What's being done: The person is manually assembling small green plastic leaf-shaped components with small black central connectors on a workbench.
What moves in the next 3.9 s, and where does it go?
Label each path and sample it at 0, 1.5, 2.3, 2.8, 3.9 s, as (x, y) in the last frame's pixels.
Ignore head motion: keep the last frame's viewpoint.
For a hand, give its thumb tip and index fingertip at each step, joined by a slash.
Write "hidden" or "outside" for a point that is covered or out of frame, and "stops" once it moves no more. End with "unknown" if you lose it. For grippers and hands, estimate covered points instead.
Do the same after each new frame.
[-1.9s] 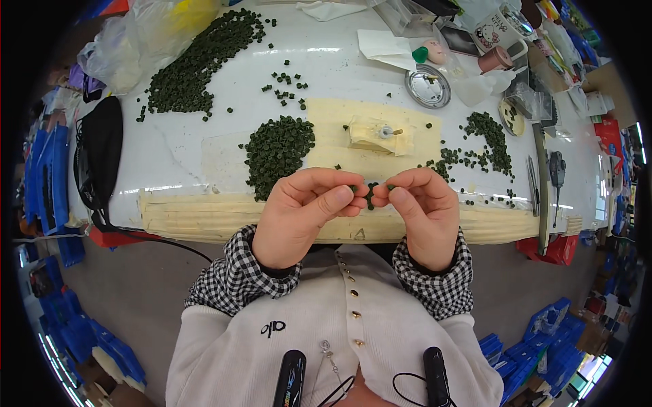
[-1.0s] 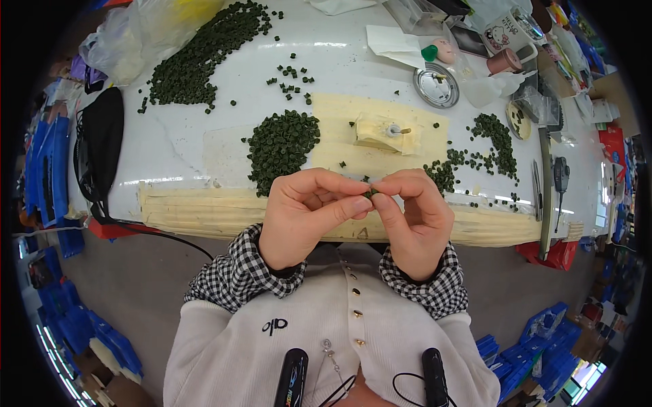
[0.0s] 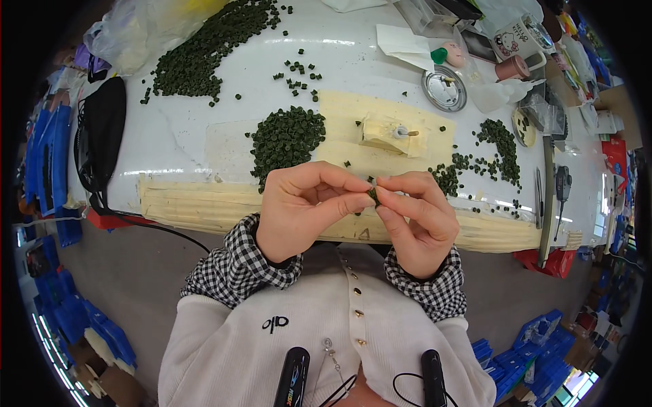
needle applicator with tan handle: (413, 133) (413, 133) (413, 134) (410, 185) (429, 173)
right hand: (378, 208)/(378, 189) (380, 201)/(385, 190) (416, 142)/(423, 128) (414, 182)/(419, 173) (431, 165)/(431, 160)

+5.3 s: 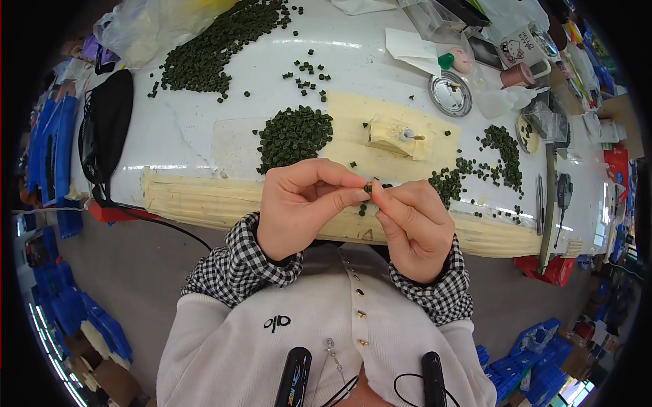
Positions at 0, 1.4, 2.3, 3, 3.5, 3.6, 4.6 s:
small green plastic leaf component: hidden hidden hidden (316, 156) hidden hidden (363, 186)
small dark connector: hidden hidden hidden hidden (422, 177) (420, 178) (397, 199)
left hand: (354, 197)/(359, 185) (356, 203)/(364, 191) (350, 207)/(359, 197) (306, 163)/(307, 154) (315, 159)/(315, 153) (315, 157)/(316, 150) (349, 186)/(366, 170)
right hand: (376, 212)/(372, 184) (375, 220)/(373, 196) (412, 203)/(412, 182) (428, 187)/(431, 184) (426, 189)/(427, 176) (425, 191)/(424, 177) (395, 210)/(396, 189)

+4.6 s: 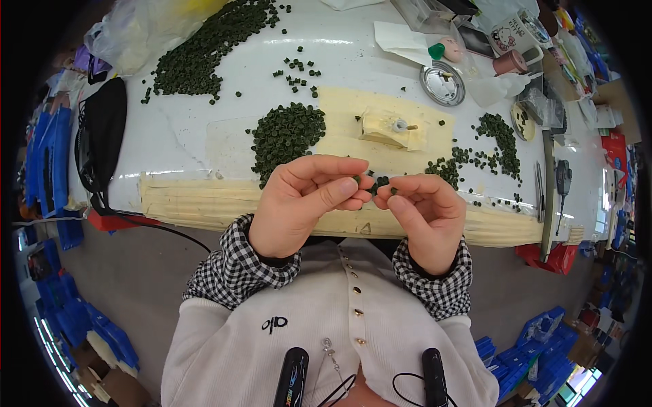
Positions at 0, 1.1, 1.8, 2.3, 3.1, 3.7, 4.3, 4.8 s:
needle applicator with tan handle: (412, 127) (412, 127) (412, 127) (412, 127) (412, 127) (412, 127) (407, 182) (399, 185)
small green plastic leaf component: (358, 179) (374, 193) (370, 184) (370, 186) (375, 198) (366, 184) (371, 188) (370, 190)
small dark connector: (393, 191) (377, 194) hidden hidden hidden hidden hidden hidden
left hand: (343, 180)/(360, 163) (360, 194)/(366, 186) (356, 195)/(363, 175) (355, 196)/(362, 179) (360, 205)/(369, 191) (353, 193)/(358, 179) (357, 199)/(362, 183) (356, 199)/(361, 186)
right hand: (392, 203)/(391, 181) (373, 199)/(378, 177) (374, 205)/(375, 180) (375, 205)/(377, 182) (377, 201)/(383, 191) (420, 135)/(427, 120) (413, 176)/(415, 168) (409, 176)/(408, 173)

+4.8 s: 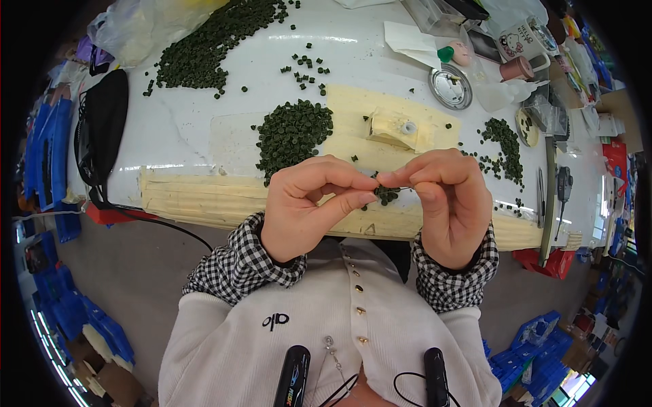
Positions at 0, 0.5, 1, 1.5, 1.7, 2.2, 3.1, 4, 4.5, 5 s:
needle applicator with tan handle: (411, 188) (414, 122) (422, 127) stops
small green plastic leaf component: (378, 191) (373, 187) (374, 186) (373, 190) (374, 190) (374, 196) (375, 196) (358, 192) hidden hidden
left hand: (364, 200)/(369, 187) (358, 197)/(366, 182) (357, 195)/(363, 178) (356, 197)/(365, 183) (357, 197)/(365, 186) (361, 204)/(368, 188) (360, 206)/(366, 188) (345, 195)/(349, 186) (303, 155)/(302, 149) (322, 155)/(320, 149)
right hand: (419, 179)/(418, 176) (423, 125)/(431, 122) (381, 194)/(388, 176) (382, 199)/(384, 184) (381, 200)/(384, 185) (381, 201)/(386, 190) (378, 203)/(384, 188) (442, 175)/(446, 170) (412, 189)/(418, 184) (422, 191)/(429, 182)

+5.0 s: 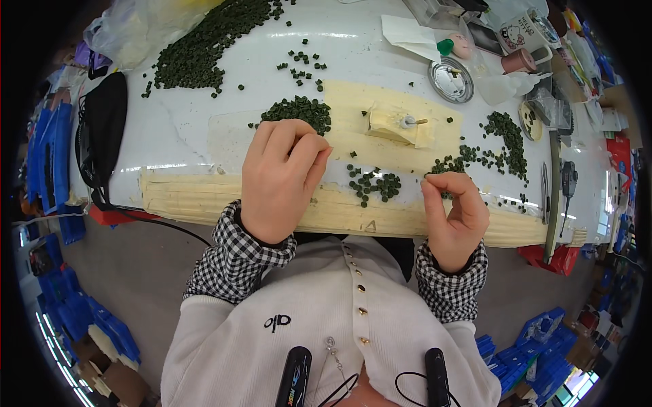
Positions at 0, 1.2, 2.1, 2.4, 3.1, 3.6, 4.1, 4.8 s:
needle applicator with tan handle: (421, 121) (421, 121) (421, 121) (421, 121) (421, 121) (421, 121) (415, 119) (411, 173)
small green plastic leaf component: hidden (374, 190) (373, 186) (375, 184) (374, 185) (375, 182) (374, 171) (378, 180)
small dark connector: (426, 177) (380, 188) hidden hidden hidden hidden hidden hidden
left hand: (320, 152)/(318, 145) (361, 201)/(371, 183) (361, 190)/(374, 175) (359, 193)/(373, 172) (359, 194)/(369, 176) (360, 189)/(368, 174) (358, 180)/(365, 165) (363, 190)/(371, 176)
right hand: (424, 187)/(431, 178) (382, 195)/(388, 184) (379, 201)/(381, 183) (379, 202)/(379, 181) (378, 202)/(378, 183) (381, 197)/(381, 178) (427, 128)/(434, 120) (415, 168)/(416, 159)

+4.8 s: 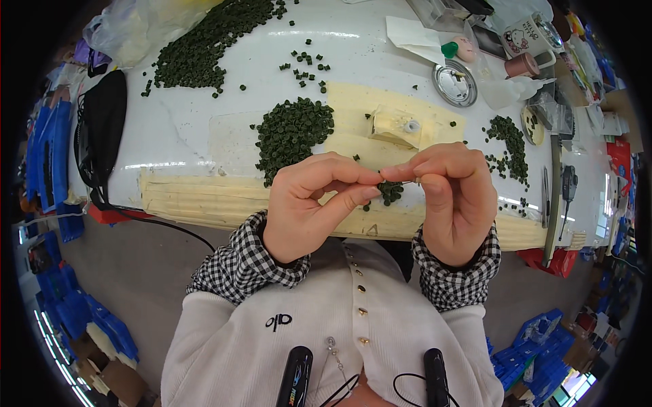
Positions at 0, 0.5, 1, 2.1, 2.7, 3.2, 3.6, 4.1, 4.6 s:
needle applicator with tan handle: (416, 181) (413, 182) (404, 183) (417, 120) (411, 122) (411, 122) (411, 122) (411, 122) (408, 117)
small green plastic leaf component: (381, 185) (382, 186) (382, 186) (372, 178) (373, 178) (372, 186) (370, 188) (370, 191) (364, 179)
left hand: (366, 194)/(374, 181) (366, 194)/(374, 180) (366, 194)/(375, 181) (356, 183)/(361, 171) (357, 187)/(366, 172) (356, 192)/(368, 181) (355, 194)/(366, 180) (354, 198)/(367, 182) (349, 185)/(357, 173)
right hand: (419, 175)/(420, 166) (419, 177)/(422, 170) (404, 177)/(415, 170) (429, 119)/(435, 114) (387, 197)/(383, 175) (383, 203)/(380, 184) (383, 204)/(378, 186) (383, 206)/(377, 187) (421, 127)/(424, 113)

